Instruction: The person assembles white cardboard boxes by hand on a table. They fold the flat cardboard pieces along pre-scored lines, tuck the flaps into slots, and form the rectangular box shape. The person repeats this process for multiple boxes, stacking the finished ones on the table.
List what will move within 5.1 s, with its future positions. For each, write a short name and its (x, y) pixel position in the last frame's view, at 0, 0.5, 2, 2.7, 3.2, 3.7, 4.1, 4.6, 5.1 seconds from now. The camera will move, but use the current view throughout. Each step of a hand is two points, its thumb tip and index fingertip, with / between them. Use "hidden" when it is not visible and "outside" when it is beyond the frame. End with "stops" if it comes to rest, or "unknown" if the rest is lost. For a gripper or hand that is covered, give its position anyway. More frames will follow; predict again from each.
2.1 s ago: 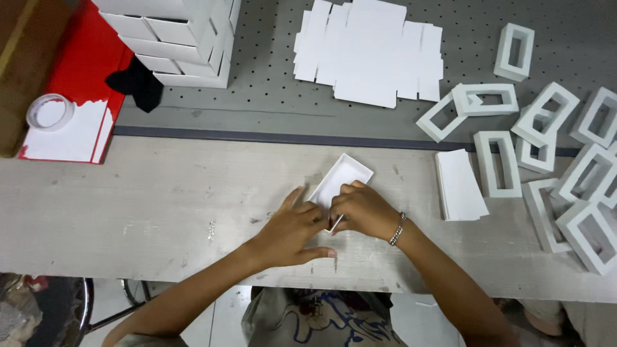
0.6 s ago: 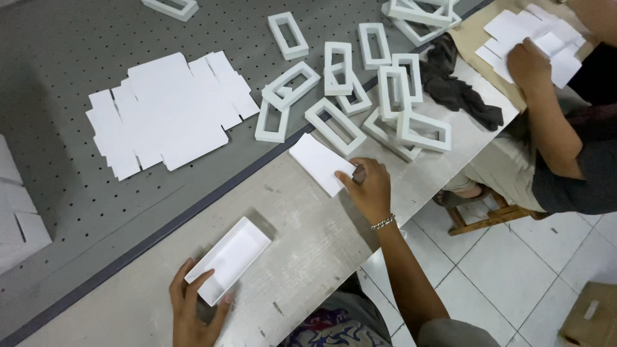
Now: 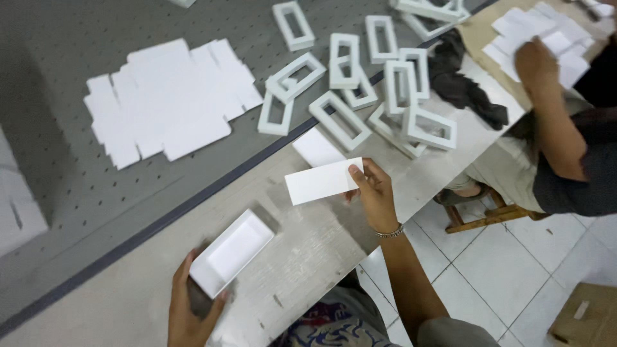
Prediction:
white open cardboard box: (231, 253) (230, 252) (233, 255) (228, 256) (227, 260) (226, 263) (232, 273) (228, 277) (239, 268)
white rectangular liner card: (325, 181) (253, 237) (232, 255) (225, 257) (224, 262) (223, 265) (229, 275) (223, 281) (240, 268)
white rectangular foam frame: (339, 120) (339, 120) (339, 120) (339, 120) (339, 120) (339, 120) (339, 120) (341, 113) (356, 107)
left hand: (224, 292)/(188, 252) (228, 301)/(192, 263) (223, 304)/(193, 265) (251, 305)/(236, 271) (266, 304)/(259, 253) (277, 298)/(263, 255) (268, 315)/(262, 260) (221, 302)/(200, 263) (230, 302)/(204, 264)
right hand: (352, 167)/(345, 170) (276, 216)/(290, 224) (244, 234)/(264, 234) (247, 233)/(252, 216) (259, 226)/(246, 228) (254, 239)/(245, 235) (273, 212)/(264, 198) (345, 139)/(354, 128) (375, 120)/(369, 121)

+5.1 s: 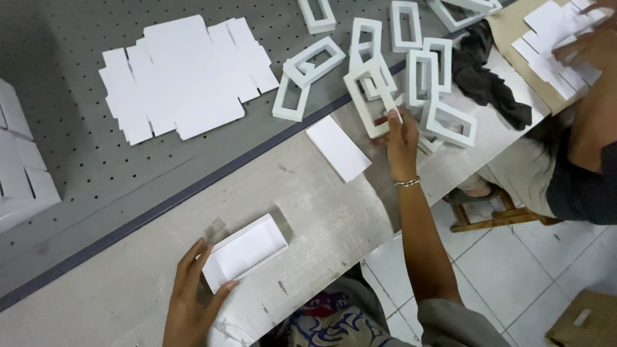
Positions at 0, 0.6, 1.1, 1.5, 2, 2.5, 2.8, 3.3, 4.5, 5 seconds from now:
white open cardboard box: (244, 253) (238, 256) (238, 256) (229, 260) (233, 256) (234, 253) (233, 252) (244, 247) (240, 247) (215, 251)
white rectangular liner card: (245, 253) (234, 257) (234, 257) (223, 259) (227, 258) (226, 255) (225, 254) (238, 247) (235, 251) (215, 255)
white rectangular foam frame: (373, 97) (308, 186) (241, 253) (228, 257) (233, 255) (235, 253) (233, 252) (244, 247) (241, 247) (216, 252)
left hand: (233, 285)/(210, 245) (314, 262)/(262, 216) (229, 293)/(195, 250) (215, 297)/(186, 257) (212, 290)/(195, 256) (218, 289)/(200, 255) (211, 277)/(201, 252) (221, 278)/(217, 256) (258, 279)/(237, 253) (223, 278)/(227, 267)
right hand: (392, 112)/(385, 113) (302, 218)/(296, 202) (289, 250)/(280, 196) (272, 256)/(255, 215) (281, 254)/(261, 214) (277, 251)/(259, 220) (269, 240)/(253, 222) (278, 238)/(261, 226) (252, 240)/(250, 229) (261, 256)/(241, 233)

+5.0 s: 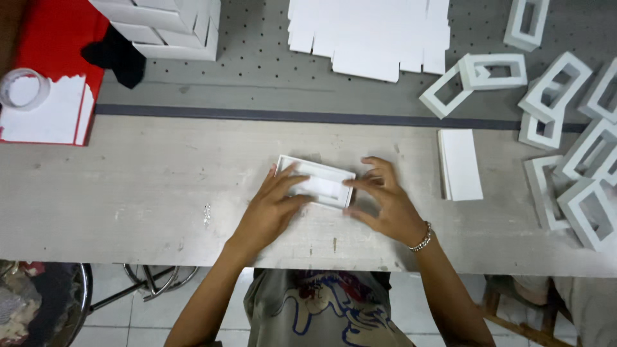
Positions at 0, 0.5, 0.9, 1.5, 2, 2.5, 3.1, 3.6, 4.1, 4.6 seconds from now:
white open cardboard box: (314, 182) (302, 169) (166, 15) outside outside stops
white rectangular liner card: (316, 185) (302, 170) hidden hidden hidden hidden hidden hidden hidden hidden
white rectangular foam frame: (314, 183) (302, 169) (169, 16) outside outside outside outside outside hidden hidden
flat white die-cut box blank: (368, 29) (368, 29) (368, 29) (368, 29) (368, 29) (368, 29) outside outside (457, 39) (310, 161)
left hand: (304, 207)/(313, 201) (308, 212)/(304, 204) (144, 85)/(165, 86) outside outside (300, 172)/(299, 138) (298, 170)/(301, 141) (334, 140)/(340, 111) (365, 163)/(348, 93) (267, 210)/(304, 190)
right hand: (347, 212)/(345, 182) (324, 212)/(320, 179) (327, 195)/(328, 171) (323, 195)/(321, 179) (324, 196)/(320, 182) (373, 84)/(370, 48) (403, 30)/(399, 32) (394, 45)/(396, 52) (396, 111)/(412, 109) (336, 257)/(337, 251)

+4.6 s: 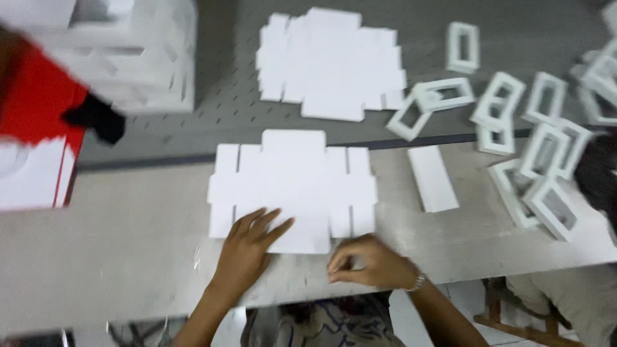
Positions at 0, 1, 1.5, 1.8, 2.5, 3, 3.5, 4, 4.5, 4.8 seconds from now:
left hand: (257, 244)/(291, 219) (268, 231)/(279, 223) (286, 215)/(293, 195) (304, 250)/(301, 203) (277, 216)/(281, 207) (280, 253)/(289, 242) (313, 272)/(309, 226) (322, 296)/(308, 223) (298, 240)/(298, 220) (286, 231)/(292, 218)
right hand: (329, 282)/(330, 275) (336, 224)/(336, 221) (322, 202)/(339, 180) (313, 242)/(313, 206) (327, 213)/(332, 199) (332, 248)/(320, 240) (325, 238)/(324, 223) (302, 279)/(309, 226) (318, 240)/(314, 216) (316, 233)/(313, 217)

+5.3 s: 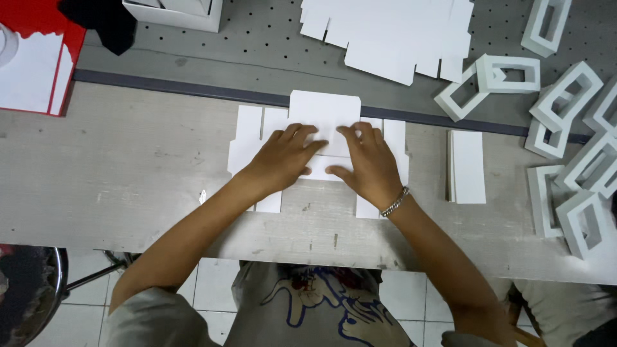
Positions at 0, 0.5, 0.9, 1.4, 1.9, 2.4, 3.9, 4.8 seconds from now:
flat white die-cut box blank: (320, 159) (318, 154) (318, 155) (319, 156) (314, 194) (342, 136) (319, 154) (323, 156)
left hand: (306, 169)/(322, 146) (314, 199)/(321, 142) (334, 200)/(321, 137) (327, 180)/(325, 149) (307, 235)/(303, 241) (340, 237)/(346, 159) (299, 164)/(292, 139) (301, 178)/(309, 168)
right hand: (333, 171)/(341, 130) (314, 201)/(321, 137) (310, 216)/(319, 134) (322, 198)/(316, 148) (366, 163)/(363, 135) (327, 173)/(344, 155) (341, 165)/(354, 147) (358, 171)/(363, 165)

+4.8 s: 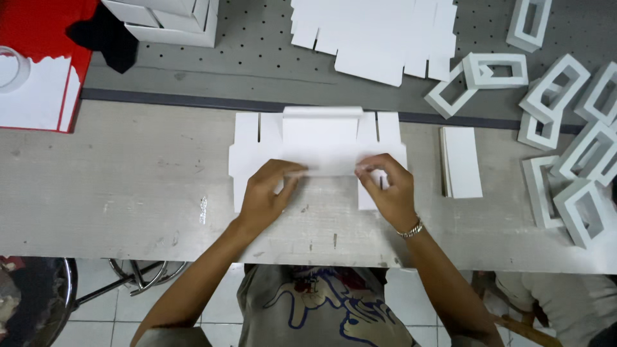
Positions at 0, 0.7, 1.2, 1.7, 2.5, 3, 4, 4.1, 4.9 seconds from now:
flat white die-cut box blank: (319, 157) (317, 159) (316, 160) (317, 159) (317, 160) (313, 155) (312, 140) (328, 125) (338, 171)
left hand: (299, 178)/(306, 169) (296, 196)/(303, 170) (320, 250)/(315, 191) (309, 223)/(315, 191) (301, 173)/(309, 156) (331, 199)/(320, 135) (300, 229)/(315, 185) (310, 211)/(287, 174) (315, 266)/(325, 216)
right hand: (354, 171)/(359, 164) (345, 194)/(349, 168) (324, 222)/(334, 186) (341, 213)/(344, 180) (341, 169)/(335, 152) (323, 201)/(325, 142) (379, 139)/(386, 136) (389, 142)/(414, 129) (349, 270)/(337, 215)

